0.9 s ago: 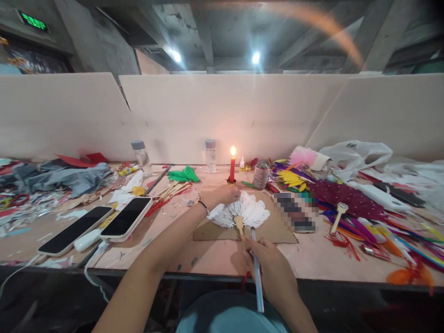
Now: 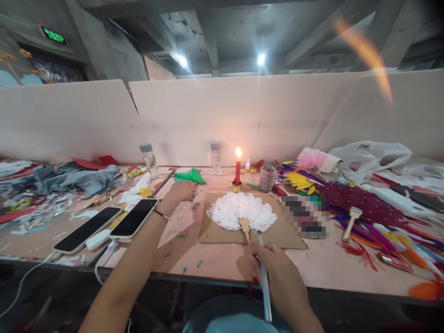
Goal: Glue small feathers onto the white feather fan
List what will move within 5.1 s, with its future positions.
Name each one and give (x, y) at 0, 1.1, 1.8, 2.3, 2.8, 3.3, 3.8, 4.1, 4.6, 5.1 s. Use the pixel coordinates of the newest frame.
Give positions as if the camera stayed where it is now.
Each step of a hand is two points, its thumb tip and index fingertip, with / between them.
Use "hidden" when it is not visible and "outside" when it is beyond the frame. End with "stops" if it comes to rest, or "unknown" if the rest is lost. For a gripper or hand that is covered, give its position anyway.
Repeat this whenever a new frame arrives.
translucent glue stick: (264, 277) (264, 276) (271, 272) (282, 238) (283, 237) (288, 239) stops
small shiny metallic ornament: hidden (195, 192) (207, 186) (228, 209) (235, 215) (252, 224) stops
left hand: (192, 200)/(191, 198) (193, 197)/(191, 199) (211, 188)/(210, 192) (248, 214)/(245, 217) (251, 222)/(251, 219) (248, 222)/(252, 223) (247, 222)/(254, 225) (246, 221)/(252, 225) (247, 223)/(253, 224) (249, 224)/(252, 223)
right hand: (256, 255)/(246, 247) (256, 254)/(247, 245) (254, 251)/(250, 241) (250, 219)/(257, 219) (250, 220)/(259, 220) (257, 220)/(265, 219) stops

